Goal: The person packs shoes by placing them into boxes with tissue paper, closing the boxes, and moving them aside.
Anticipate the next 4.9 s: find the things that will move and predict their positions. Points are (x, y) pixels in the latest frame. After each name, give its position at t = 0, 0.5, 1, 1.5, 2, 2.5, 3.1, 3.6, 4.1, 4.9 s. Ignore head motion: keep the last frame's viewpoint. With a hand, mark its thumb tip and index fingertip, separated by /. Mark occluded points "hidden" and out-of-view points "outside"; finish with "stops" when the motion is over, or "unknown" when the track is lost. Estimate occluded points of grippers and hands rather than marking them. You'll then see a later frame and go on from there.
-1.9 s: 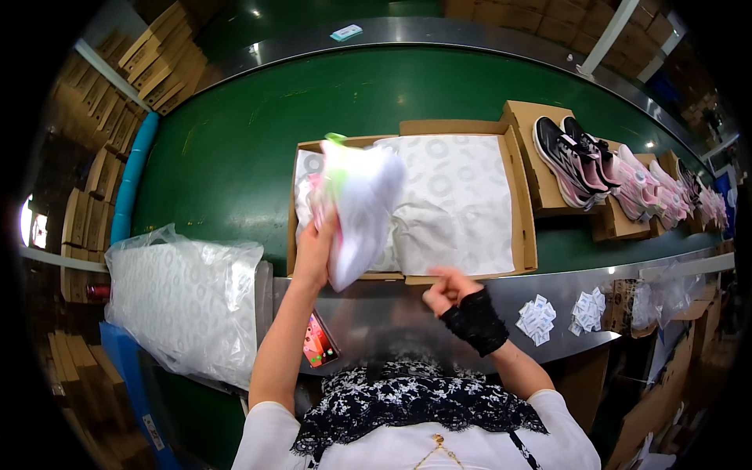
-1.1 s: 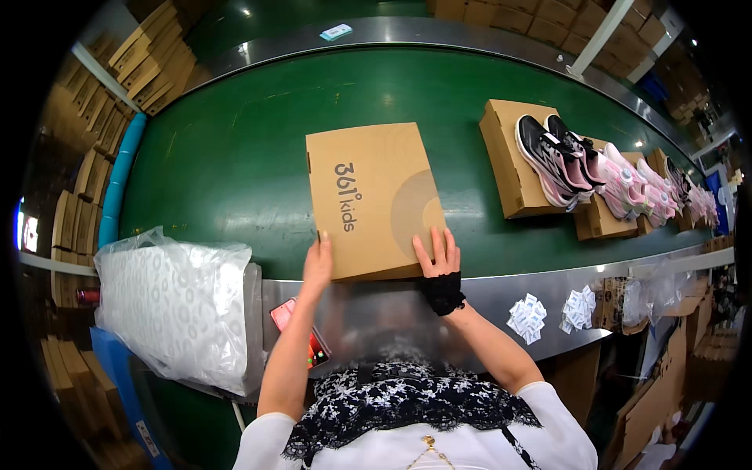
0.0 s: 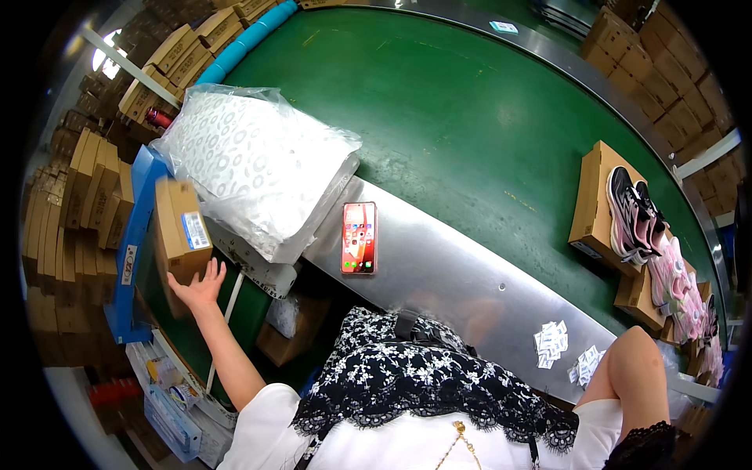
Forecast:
black and pink sneaker: (623, 215) (623, 215) (619, 203) (558, 220) (494, 262) (455, 302) stops
black and pink sneaker: (649, 215) (649, 215) (645, 209) (604, 226) (536, 246) (494, 276) (479, 269) stops
brown 361° kids shoe box: (599, 209) (599, 209) (599, 209) (599, 209) (599, 209) (607, 201) (563, 223) (560, 208) stops
small white desiccant packet: hidden hidden hidden hidden hidden hidden hidden (561, 327) (515, 198) hidden
patterned white tissue paper sheet: hidden hidden hidden hidden hidden hidden hidden hidden (260, 158) (457, 123)
left hand: (168, 266)/(193, 256) (288, 164)/(304, 166) (337, 191)/(347, 188) (534, 200)/(535, 178) (505, 215)/(499, 207) (503, 266)/(491, 256) (451, 202)/(442, 199) (378, 174)/(377, 165) (279, 178)/(266, 182) (534, 169)/(532, 168)

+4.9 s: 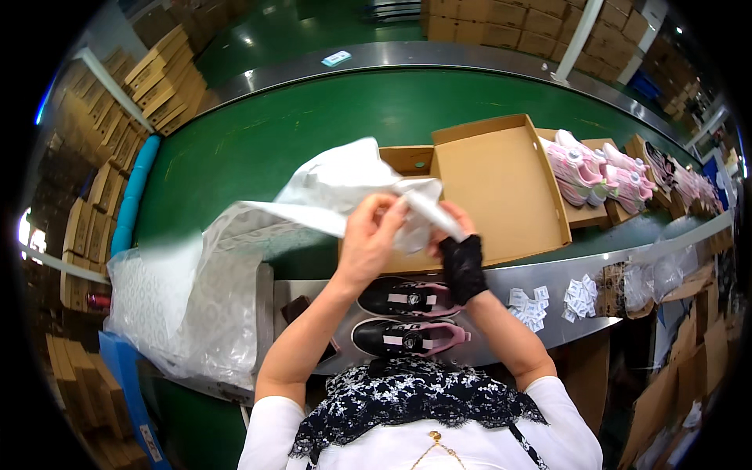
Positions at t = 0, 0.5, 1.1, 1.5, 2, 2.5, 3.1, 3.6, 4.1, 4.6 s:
black and pink sneaker: (409, 338) (409, 338) (409, 338) (409, 338) (409, 338) (409, 338) (406, 196) hidden hidden hidden
black and pink sneaker: (408, 298) (408, 298) (408, 298) (408, 298) (408, 298) (408, 298) (408, 298) (408, 298) (424, 299) (385, 244)
patterned white tissue paper sheet: (311, 206) (498, 177) (501, 174) (495, 167) (424, 185) (446, 187) (458, 188) (443, 181) (434, 186) (434, 186)
left hand: (391, 206)/(392, 204) (365, 256)/(350, 208) (397, 196)/(397, 176) (386, 179)/(378, 178) (323, 248)/(321, 242) (306, 221)/(306, 229) (301, 213)/(299, 206) (389, 231)/(383, 207) (404, 289)/(396, 263) (375, 281)/(364, 252)
right hand: (431, 237)/(444, 203) (627, 225)/(629, 225) (637, 217)/(636, 218) (628, 203)/(625, 206) (594, 212)/(597, 219) (517, 315)/(528, 298) (408, 238)/(415, 235) (476, 224)/(482, 208) (467, 302)/(469, 293) (445, 261)/(433, 245)

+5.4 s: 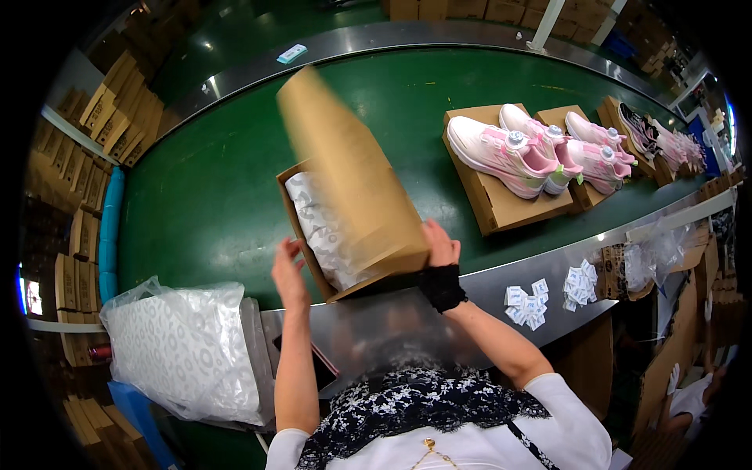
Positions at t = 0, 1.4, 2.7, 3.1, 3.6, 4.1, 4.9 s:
white and pink sneaker: (499, 156) (485, 155) (386, 359) (397, 359) stops
white and pink sneaker: (541, 139) (525, 132) (378, 306) (398, 306) stops
brown 361° kids shoe box: (505, 188) (505, 188) (505, 188) (491, 175) (440, 201) (434, 195) (434, 195)
small white desiccant packet: hidden hidden hidden hidden hidden (551, 283) (376, 268)
left hand: (287, 244)/(296, 239) (203, 441)/(203, 430) (405, 297)/(395, 278) (423, 290)/(412, 276) (370, 277)/(356, 290) (277, 317)/(271, 309) (159, 377)/(163, 383)
right hand: (424, 255)/(425, 231) (512, 181)/(518, 155) (423, 335)/(426, 321) (458, 230)/(462, 200) (540, 263)/(540, 265) (540, 283)/(546, 275) (416, 280)/(405, 271)

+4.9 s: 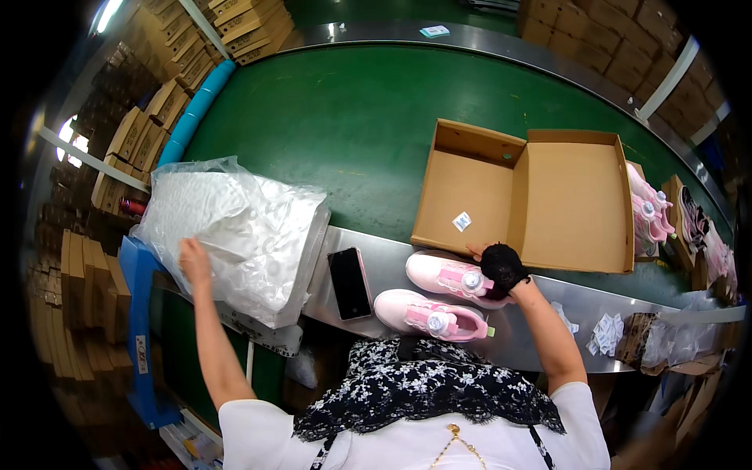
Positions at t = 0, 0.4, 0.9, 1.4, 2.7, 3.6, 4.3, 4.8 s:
white and pink sneaker: (456, 278) (456, 278) (456, 278) (456, 278) (456, 278) (459, 284) (451, 173) hidden
brown 361° kids shoe box: (517, 200) (517, 200) (517, 200) (517, 200) (517, 200) (517, 200) (517, 200) (454, 183)
patterned white tissue paper sheet: (223, 229) (365, 197) (554, 200) (565, 178) (543, 186) (522, 183) (522, 183) hidden
left hand: (194, 237)/(193, 245) (359, 180)/(366, 189) (453, 225)/(462, 180) (395, 182)/(390, 186) (458, 168)/(465, 166) (451, 295)/(466, 241) (455, 175)/(454, 183) (370, 175)/(388, 181)
right hand: (477, 260)/(471, 249) (450, 270)/(459, 222) (681, 268)/(679, 275) (654, 294)/(670, 296) (447, 232)/(451, 220) (489, 297)/(495, 295) (498, 298)/(505, 288) (490, 250)/(493, 221)

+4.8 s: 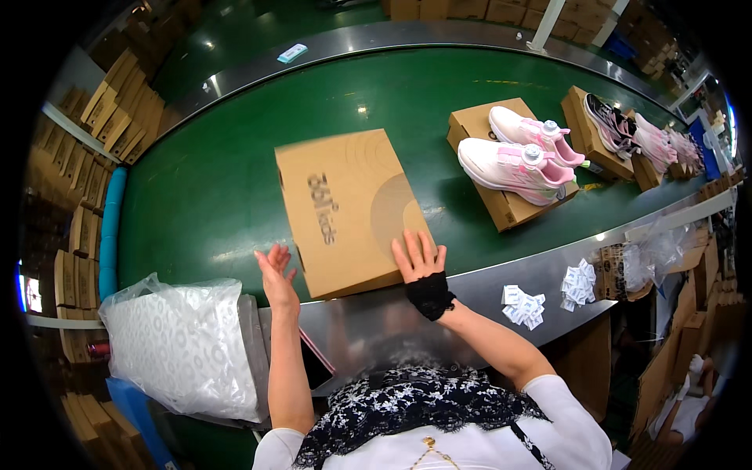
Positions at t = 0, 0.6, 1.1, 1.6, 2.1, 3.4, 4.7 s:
brown 361° kids shoe box: (350, 211) (352, 208) (282, 239) (150, 400) stops
white and pink sneaker: (515, 170) (515, 170) (515, 170) (482, 164) (492, 163) (401, 355) (401, 355)
white and pink sneaker: (535, 135) (535, 135) (535, 135) (519, 136) (521, 133) (426, 316) (410, 316)
brown 361° kids shoe box: (508, 188) (508, 188) (508, 188) (508, 188) (508, 188) (494, 163) (456, 271)
left hand: (263, 254)/(285, 245) (298, 244)/(316, 242) (207, 302)/(235, 282) (192, 431)/(197, 413) (199, 424)/(194, 412) (423, 303)/(410, 296) (202, 343)/(199, 340)
right hand: (411, 266)/(400, 240) (409, 248)/(393, 225) (498, 209)/(499, 186) (514, 185)/(515, 175) (518, 200)/(524, 177) (478, 212)/(477, 189) (451, 267)/(450, 237)

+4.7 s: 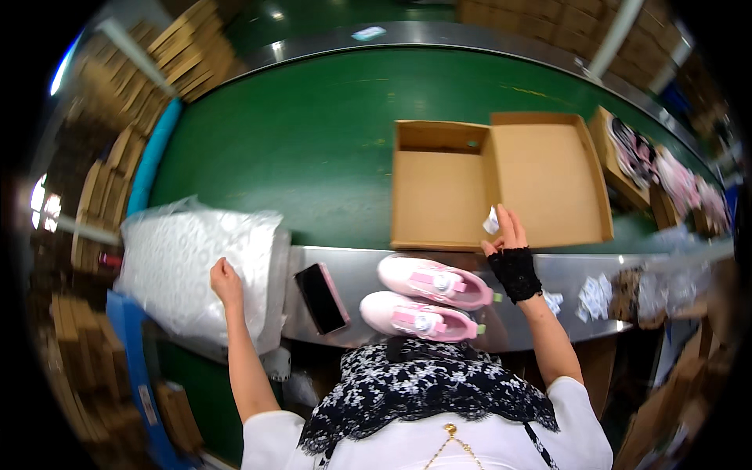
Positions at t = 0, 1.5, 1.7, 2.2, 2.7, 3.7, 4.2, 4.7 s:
white and pink sneaker: (419, 318) (419, 318) (419, 318) (413, 320) (464, 182) hidden hidden hidden
white and pink sneaker: (435, 282) (435, 282) (435, 282) (435, 282) (435, 282) (435, 282) (438, 289) (433, 254)
patterned white tissue paper sheet: (206, 264) (508, 165) (510, 170) (492, 175) (509, 175) (472, 162) (486, 187) (487, 167)
left hand: (229, 262)/(226, 259) (375, 216)/(359, 184) (345, 188)/(326, 194) (381, 207)/(383, 209) (360, 211)/(354, 208) (437, 197)/(434, 172) (431, 238)/(420, 204) (414, 281)/(407, 231)
right hand: (491, 246)/(497, 217) (637, 225)/(649, 233) (636, 241)/(642, 244) (456, 344)/(459, 339) (464, 210)/(473, 211) (502, 195)/(517, 185) (475, 313)/(482, 303) (477, 271)/(483, 253)

